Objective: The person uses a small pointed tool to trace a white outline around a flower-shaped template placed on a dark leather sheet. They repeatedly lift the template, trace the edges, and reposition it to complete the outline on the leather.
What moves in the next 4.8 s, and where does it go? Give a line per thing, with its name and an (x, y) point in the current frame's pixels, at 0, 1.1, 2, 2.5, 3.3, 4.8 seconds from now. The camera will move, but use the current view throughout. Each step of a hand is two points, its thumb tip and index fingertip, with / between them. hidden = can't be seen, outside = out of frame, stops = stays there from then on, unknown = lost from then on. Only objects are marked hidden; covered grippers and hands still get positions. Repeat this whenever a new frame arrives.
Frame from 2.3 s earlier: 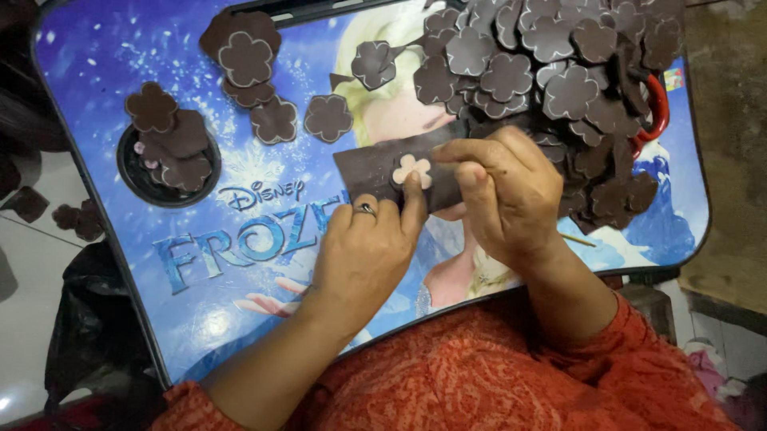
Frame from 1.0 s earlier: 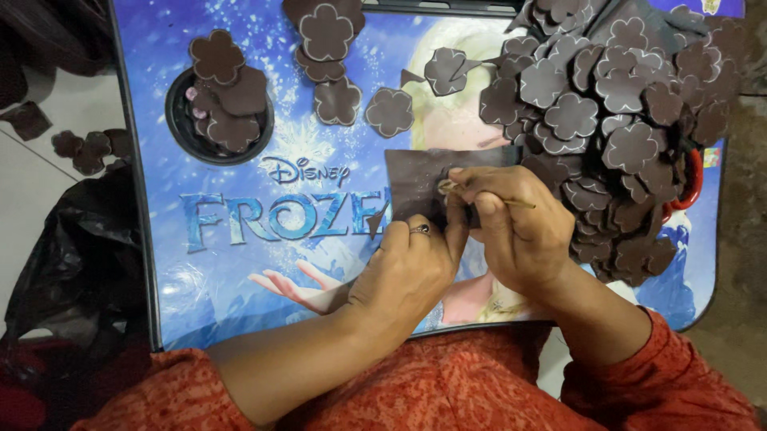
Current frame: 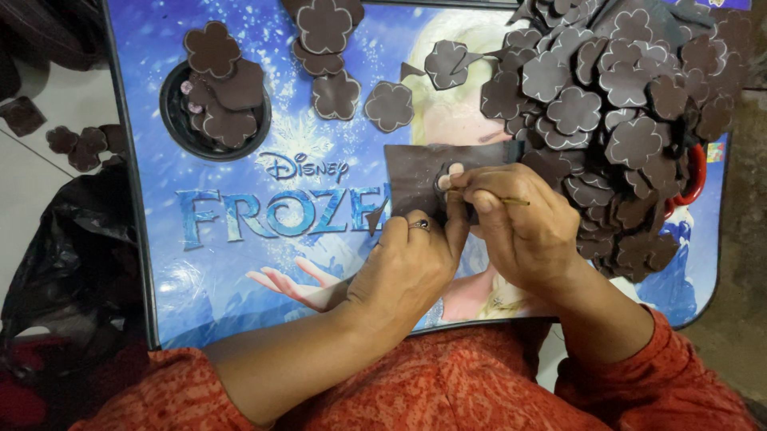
thin gold tracing pen: (491, 196) (503, 187) (504, 182) (512, 180) (519, 174) (514, 189)
left hand: (433, 236)/(446, 187) (432, 238)/(447, 188) (432, 237)/(448, 184) (438, 236)/(454, 184) (438, 231)/(460, 177) (444, 210)/(460, 174)
right hand: (481, 185)/(478, 187) (487, 175)/(485, 183) (490, 168)/(488, 169) (500, 166)/(499, 172) (508, 160)/(504, 168) (499, 176)/(508, 191)

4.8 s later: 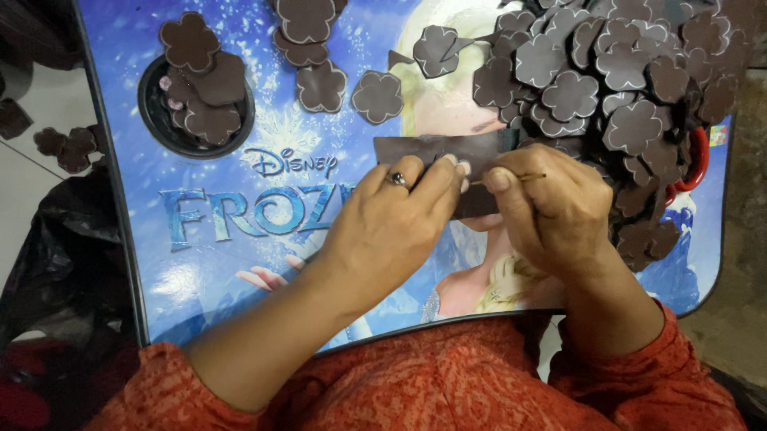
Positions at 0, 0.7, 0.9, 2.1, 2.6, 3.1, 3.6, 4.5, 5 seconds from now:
thin gold tracing pen: (511, 178) (507, 189) (502, 192) (500, 192) (506, 193) (493, 199) (491, 203) (511, 171) (506, 176)
left hand: (440, 201)/(456, 164) (434, 194)/(457, 163) (435, 194)/(458, 163) (434, 187)/(455, 166) (433, 182)/(452, 165) (433, 179)/(454, 164) (430, 176)/(452, 163) (440, 184)/(450, 167) (438, 184)/(448, 171)
right hand: (496, 165)/(505, 181) (485, 177)/(489, 188) (481, 180)/(485, 185) (481, 181)/(482, 186) (485, 181)/(484, 185) (463, 187)/(468, 183) (459, 194)/(468, 189) (500, 158)/(501, 174) (488, 165)/(499, 181)

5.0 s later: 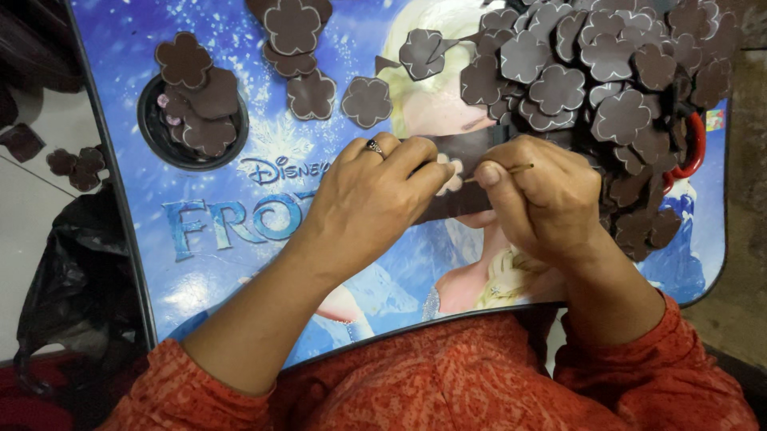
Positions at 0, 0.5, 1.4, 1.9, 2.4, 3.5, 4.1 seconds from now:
thin gold tracing pen: (502, 172) (506, 160) (511, 154) (460, 158) hidden (466, 155) (470, 152)
pale pink flower template: (447, 175) (445, 175) (439, 176) (417, 133) (436, 154) (443, 155) (443, 162)
small dark leather piece: hidden hidden (443, 180) (440, 169) (634, 88) hidden hidden
left hand: (435, 184)/(444, 170) (440, 184)/(441, 172) (442, 188)/(437, 162) (409, 132)/(402, 122) (423, 153)/(420, 140) (375, 123)/(363, 88) (370, 116)/(362, 111)
right hand: (483, 163)/(495, 178) (496, 146)/(494, 158) (526, 148)/(501, 150) (435, 192)/(446, 145) (561, 109)/(583, 93) (442, 158)/(444, 147) (443, 159)/(437, 157)

